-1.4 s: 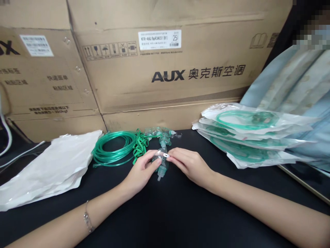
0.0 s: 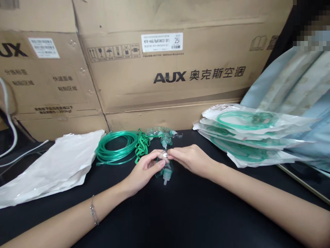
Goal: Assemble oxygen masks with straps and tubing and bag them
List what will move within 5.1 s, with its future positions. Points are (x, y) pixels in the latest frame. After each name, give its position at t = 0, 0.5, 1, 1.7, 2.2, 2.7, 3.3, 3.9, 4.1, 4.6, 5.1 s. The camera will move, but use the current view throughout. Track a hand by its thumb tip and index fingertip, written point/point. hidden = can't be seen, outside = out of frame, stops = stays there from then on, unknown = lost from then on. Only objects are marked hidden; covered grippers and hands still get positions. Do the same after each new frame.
clear green oxygen mask: (165, 169) (163, 167) (165, 164) (164, 171) (165, 172) (165, 175) (165, 166) (168, 170) (167, 168) (168, 170) (171, 173)
silver metal nose clip: (166, 156) (165, 155) hidden hidden (167, 162) (167, 165) (165, 156) (167, 162) (166, 160) (166, 164) (165, 167)
left hand: (168, 161)/(172, 162) (167, 158)/(168, 164) (167, 166)/(172, 171) (166, 159)/(169, 165) (168, 164)/(168, 170) (170, 167)/(168, 172) (163, 155)/(163, 160) (167, 159)/(161, 156) (165, 158)/(160, 156) (167, 165)/(160, 163) (167, 171)/(168, 173)
right hand: (170, 156)/(172, 161) (168, 157)/(172, 162) (169, 163)/(164, 148) (165, 167)/(165, 161) (169, 164)/(171, 162) (166, 168)/(173, 166) (169, 161)/(170, 154) (170, 164)/(162, 154) (172, 163)/(168, 148) (169, 162)/(169, 155) (169, 165)/(166, 160)

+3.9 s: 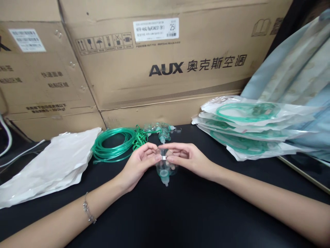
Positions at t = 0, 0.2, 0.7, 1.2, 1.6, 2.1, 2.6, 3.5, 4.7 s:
clear green oxygen mask: (166, 166) (165, 164) (166, 165) (169, 169) (168, 167) (168, 168) (167, 168) (168, 167) (168, 173)
left hand: (163, 155)/(158, 152) (162, 154)/(157, 152) (164, 160)/(157, 158) (164, 167)/(166, 168) (163, 159)/(163, 166) (163, 155)/(162, 164) (164, 158)/(165, 162) (168, 158)/(166, 163) (167, 162)/(166, 165)
right hand: (167, 159)/(159, 150) (169, 158)/(165, 143) (167, 158)/(166, 151) (166, 161)/(163, 156) (166, 159)/(164, 154) (167, 158)/(163, 151) (167, 157)/(165, 152) (166, 157)/(166, 151) (164, 162)/(163, 165)

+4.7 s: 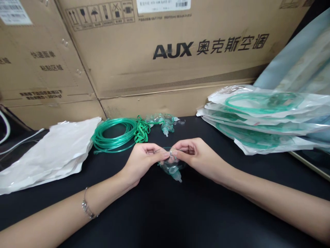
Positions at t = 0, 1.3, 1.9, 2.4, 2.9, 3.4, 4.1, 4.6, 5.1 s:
clear green oxygen mask: (172, 165) (174, 170) (176, 175) (174, 152) (165, 147) stops
left hand: (172, 154)/(169, 157) (170, 163)/(169, 164) (172, 166)/(169, 168) (168, 151)/(163, 135) (168, 150)/(163, 137) (152, 182)/(152, 154) unknown
right hand: (168, 154)/(167, 157) (174, 157)/(172, 161) (174, 159)/(171, 165) (172, 139)/(165, 138) (170, 148)/(165, 138) (186, 175)/(177, 145) (184, 176)/(175, 151) (184, 176)/(175, 151) (184, 173)/(176, 153)

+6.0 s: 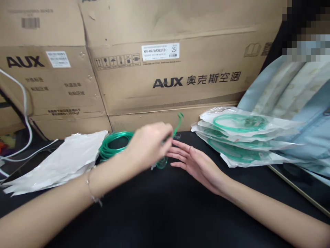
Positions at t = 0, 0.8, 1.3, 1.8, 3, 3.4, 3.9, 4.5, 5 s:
clear green oxygen mask: (161, 163) (161, 163) (161, 159) (166, 156) (169, 158) (170, 160) (171, 161) (169, 163) (163, 159)
green elastic strap: (176, 128) (176, 163) (192, 204) (193, 212) (196, 217) (197, 219) (201, 223) (204, 229) (208, 239)
left hand: (169, 138)/(168, 139) (143, 128)/(143, 129) (168, 154)/(160, 147) (166, 154)/(164, 143) (170, 162)/(167, 146) (171, 167)/(169, 148) (171, 164)/(171, 147) (169, 167)/(169, 151) (163, 160)/(165, 146)
right hand: (187, 146)/(171, 141) (199, 136)/(201, 138) (185, 149)/(185, 150) (178, 155)/(177, 153) (180, 155)/(177, 157) (177, 158)/(179, 151) (179, 161)/(176, 158) (179, 162)/(179, 165) (187, 157)/(188, 160)

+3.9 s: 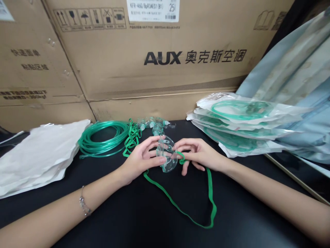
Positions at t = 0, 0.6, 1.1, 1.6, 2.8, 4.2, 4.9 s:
clear green oxygen mask: (167, 154) (165, 157) (158, 153) (167, 148) (168, 143) stops
green elastic strap: (205, 227) (208, 233) (210, 239) (208, 240) (190, 199) (191, 206) (174, 206)
left hand: (167, 159)/(167, 138) (166, 163)/(165, 143) (158, 154)/(160, 137) (164, 151)/(167, 131) (159, 146)/(159, 142) (158, 147)/(159, 150) (156, 146)/(156, 153)
right hand: (177, 154)/(172, 151) (177, 155)/(176, 159) (184, 148)/(185, 151) (179, 133)/(160, 137) (175, 138)/(167, 137) (174, 140)/(166, 139) (173, 143)/(167, 138)

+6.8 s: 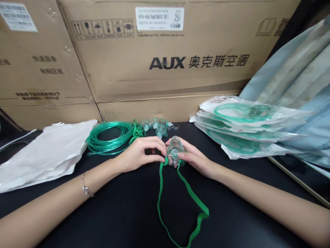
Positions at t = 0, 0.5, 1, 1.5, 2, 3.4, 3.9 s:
clear green oxygen mask: (175, 152) (179, 153) (179, 157) (180, 152) (177, 149) (167, 151) (167, 147)
green elastic strap: (193, 236) (202, 240) (195, 239) (188, 206) (185, 199) (153, 155) (152, 147)
left hand: (166, 160)/(167, 159) (168, 157)/(170, 161) (160, 144)/(161, 148) (158, 142)/(158, 145) (167, 150)/(168, 146) (142, 155)/(157, 146) (144, 176)/(148, 152)
right hand: (176, 153)/(168, 145) (178, 154)/(172, 145) (177, 160)/(171, 152) (178, 152)/(172, 145) (174, 150)/(170, 142) (174, 152)/(174, 132) (181, 167)/(174, 148)

